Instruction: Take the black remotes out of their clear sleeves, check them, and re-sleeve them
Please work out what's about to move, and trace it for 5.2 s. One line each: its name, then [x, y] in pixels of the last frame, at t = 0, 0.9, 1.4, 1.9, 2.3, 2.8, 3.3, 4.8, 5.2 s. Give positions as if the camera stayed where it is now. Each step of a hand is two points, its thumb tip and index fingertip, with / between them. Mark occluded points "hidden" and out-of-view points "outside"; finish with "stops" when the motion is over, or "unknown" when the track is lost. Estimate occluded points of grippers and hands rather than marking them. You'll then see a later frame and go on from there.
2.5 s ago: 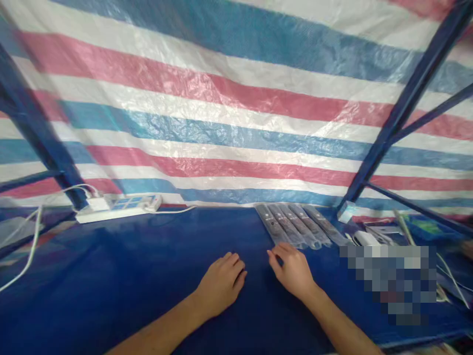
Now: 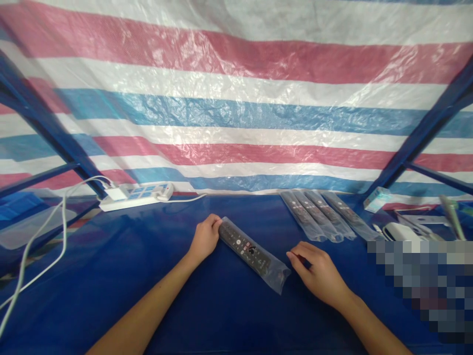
black remote control: [250, 251] [253, 249] [264, 247] [269, 257] [275, 255] [231, 246] [235, 251] stops
clear plastic sleeve: [253, 255] [255, 251] [262, 242] [247, 212] [214, 259] [214, 260] [218, 266] stops
black remote control: [302, 215] [302, 215] [302, 215] [302, 215] [302, 215] [302, 215] [299, 211] [272, 225] [287, 230]
clear plastic sleeve: [302, 216] [302, 216] [302, 216] [302, 216] [302, 216] [302, 216] [298, 210] [276, 227] [291, 222]
left hand: [219, 219]/[222, 225] [224, 213]/[225, 216] [240, 195]/[238, 201] [228, 163]/[221, 171] [204, 203]/[200, 206] [208, 216]/[205, 223] [215, 205]/[215, 205] [257, 190]/[261, 195] [279, 176]/[278, 182]
right hand: [288, 251]/[293, 265] [297, 252]/[302, 267] [293, 272]/[294, 265] [278, 277]/[282, 274] [285, 274]/[294, 278] [230, 266]/[245, 261] [303, 229]/[303, 232] [315, 261]/[315, 274] [307, 265]/[310, 263]

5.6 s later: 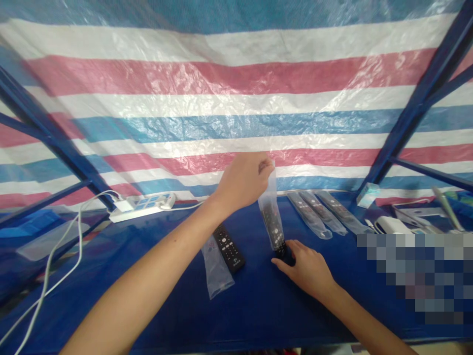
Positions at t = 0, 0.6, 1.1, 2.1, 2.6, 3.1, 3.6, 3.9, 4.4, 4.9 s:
black remote control: [276, 235] [266, 241] [249, 240] stops
clear plastic sleeve: [270, 207] [219, 226] [223, 245] [228, 248] stops
black remote control: [308, 214] [308, 214] [308, 214] [283, 235] [282, 231] [285, 225] [291, 219] [288, 233] [271, 231] [263, 237]
clear plastic sleeve: [309, 215] [309, 215] [309, 215] [285, 238] [283, 234] [285, 226] [287, 207] [278, 192] [242, 232] [242, 238]
left hand: [270, 166]/[270, 174] [193, 189]/[194, 193] [202, 211]/[202, 211] [265, 209]/[262, 210] [259, 206]/[262, 204] [269, 187]/[272, 191] [284, 165]/[285, 174] [273, 140]/[272, 149] [219, 201]/[216, 207] [212, 210]/[214, 210]
right hand: [275, 256]/[284, 249] [276, 259]/[287, 263] [274, 231]/[285, 231] [303, 249]/[303, 254] [310, 248]/[310, 257] [316, 248]/[317, 259] [297, 254]/[303, 244] [288, 249]/[293, 247] [282, 245]/[288, 245] [291, 229]/[298, 226]

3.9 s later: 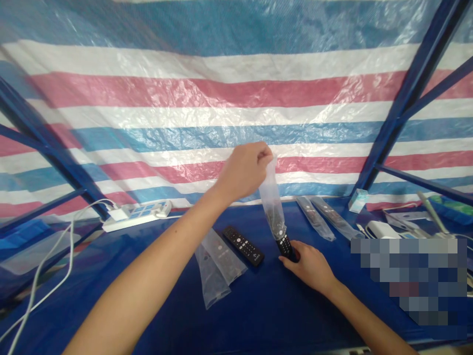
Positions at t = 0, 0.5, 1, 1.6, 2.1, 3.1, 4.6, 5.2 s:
black remote control: [283, 240] [266, 238] [261, 241] stops
clear plastic sleeve: [271, 199] [235, 239] [236, 244] [239, 241] stops
black remote control: [315, 217] [315, 217] [315, 217] [302, 226] [300, 243] [294, 236] [269, 232] [273, 233]
clear plastic sleeve: [316, 218] [316, 218] [316, 218] [301, 224] [301, 245] [295, 235] [247, 233] [260, 233]
black remote control: [333, 217] [333, 217] [333, 217] [333, 217] [333, 217] [333, 217] [333, 217] [322, 215]
clear plastic sleeve: [335, 218] [335, 218] [335, 218] [335, 218] [335, 218] [335, 218] [335, 218] [322, 214]
left hand: [265, 152]/[265, 160] [216, 208]/[213, 215] [209, 217]/[210, 218] [262, 219]/[263, 219] [282, 214]/[281, 217] [276, 196]/[280, 198] [225, 210]/[226, 213] [247, 217]/[248, 218]
right hand: [284, 256]/[288, 254] [277, 252]/[283, 252] [286, 235]/[293, 233] [304, 248]/[303, 253] [318, 256]/[320, 265] [329, 264]/[329, 268] [280, 246]/[287, 244] [317, 232]/[316, 235]

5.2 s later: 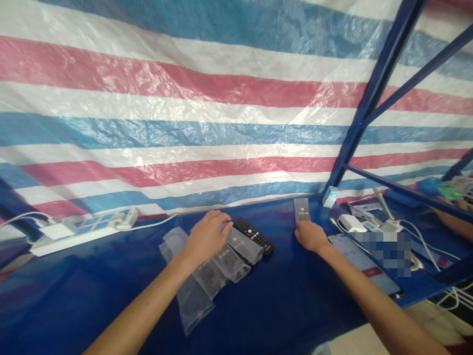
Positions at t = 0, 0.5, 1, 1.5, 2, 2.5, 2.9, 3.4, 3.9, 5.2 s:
black remote control: [302, 213] [288, 233] [288, 233] [290, 234] [310, 234] [308, 233] [281, 226] [275, 226] [280, 230] [331, 299]
clear plastic sleeve: [302, 212] [290, 235] [289, 234] [292, 236] [305, 220] [259, 187] [250, 227] [251, 230] [242, 225] [282, 226]
left hand: [231, 222]/[232, 223] [269, 213]/[267, 213] [269, 210]/[265, 206] [268, 206]/[268, 208] [298, 179]/[296, 188] [240, 154]/[237, 160] [227, 198]/[226, 206] [229, 207]/[228, 207] [274, 237]/[273, 240] [294, 258]/[297, 262]
right hand: [298, 230]/[297, 233] [304, 250]/[304, 258] [310, 257]/[310, 265] [315, 259]/[314, 267] [316, 261]/[320, 252] [309, 252]/[313, 253] [295, 236]/[297, 235] [281, 235]/[290, 233] [290, 245]/[298, 244] [343, 320]/[352, 327]

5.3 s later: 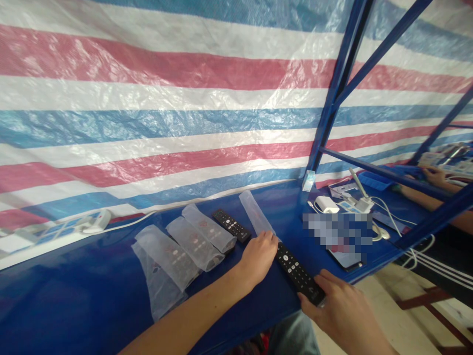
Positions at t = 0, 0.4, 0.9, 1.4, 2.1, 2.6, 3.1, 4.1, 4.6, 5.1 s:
black remote control: [231, 226] [231, 226] [231, 226] [231, 226] [231, 226] [231, 226] [241, 227] [287, 275] [273, 263] [248, 242]
clear plastic sleeve: [208, 228] [208, 228] [208, 228] [208, 228] [208, 228] [208, 228] [202, 226] [234, 220] [234, 218] [234, 222]
black remote control: [298, 272] [280, 251] [264, 231] [264, 233] [283, 197] stops
clear plastic sleeve: [256, 214] [254, 216] [261, 225] [265, 235] [282, 196] [289, 200] stops
left hand: [269, 244]/[274, 246] [273, 252]/[279, 251] [277, 261]/[285, 260] [233, 246]/[231, 246] [228, 246]/[226, 248] [223, 248]/[224, 251] [222, 249]/[228, 249] [243, 246]/[248, 246] [253, 250]/[256, 253] [250, 253]/[256, 252]
right hand: [305, 288]/[314, 295] [283, 265]/[293, 267] [286, 248]/[291, 255] [274, 244]/[286, 243] [283, 203]/[294, 202] [245, 231]/[255, 227] [251, 239]/[259, 238] [307, 304]/[313, 304] [278, 278]/[286, 280] [266, 259]/[279, 263]

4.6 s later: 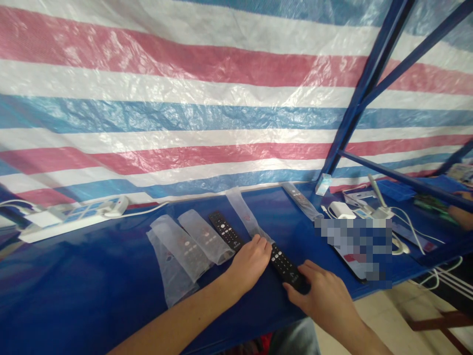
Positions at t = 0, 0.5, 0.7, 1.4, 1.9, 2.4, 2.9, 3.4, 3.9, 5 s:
black remote control: [226, 231] [226, 231] [226, 231] [226, 231] [226, 231] [222, 233] [223, 233] [256, 235] [294, 272] [258, 262]
clear plastic sleeve: [205, 236] [205, 236] [205, 236] [205, 236] [205, 236] [205, 236] [201, 231] [233, 228] [242, 224] [235, 222]
black remote control: [284, 264] [259, 240] [254, 231] [252, 219] [281, 198] [286, 204] stops
clear plastic sleeve: [246, 215] [246, 219] [251, 227] [249, 217] [280, 197] [287, 205] stops
left hand: [263, 249]/[266, 252] [261, 251]/[266, 252] [269, 260]/[273, 260] [225, 253]/[220, 253] [221, 254]/[221, 258] [214, 252]/[215, 258] [212, 253]/[214, 260] [232, 255]/[236, 255] [239, 251]/[243, 254] [242, 254]/[249, 255]
right hand: [289, 280]/[296, 283] [276, 259]/[290, 265] [276, 243]/[277, 250] [258, 229]/[267, 229] [282, 205]/[292, 205] [234, 249]/[242, 242] [234, 247]/[244, 243] [264, 249]/[274, 248] [308, 297]/[319, 304] [268, 286]/[277, 278]

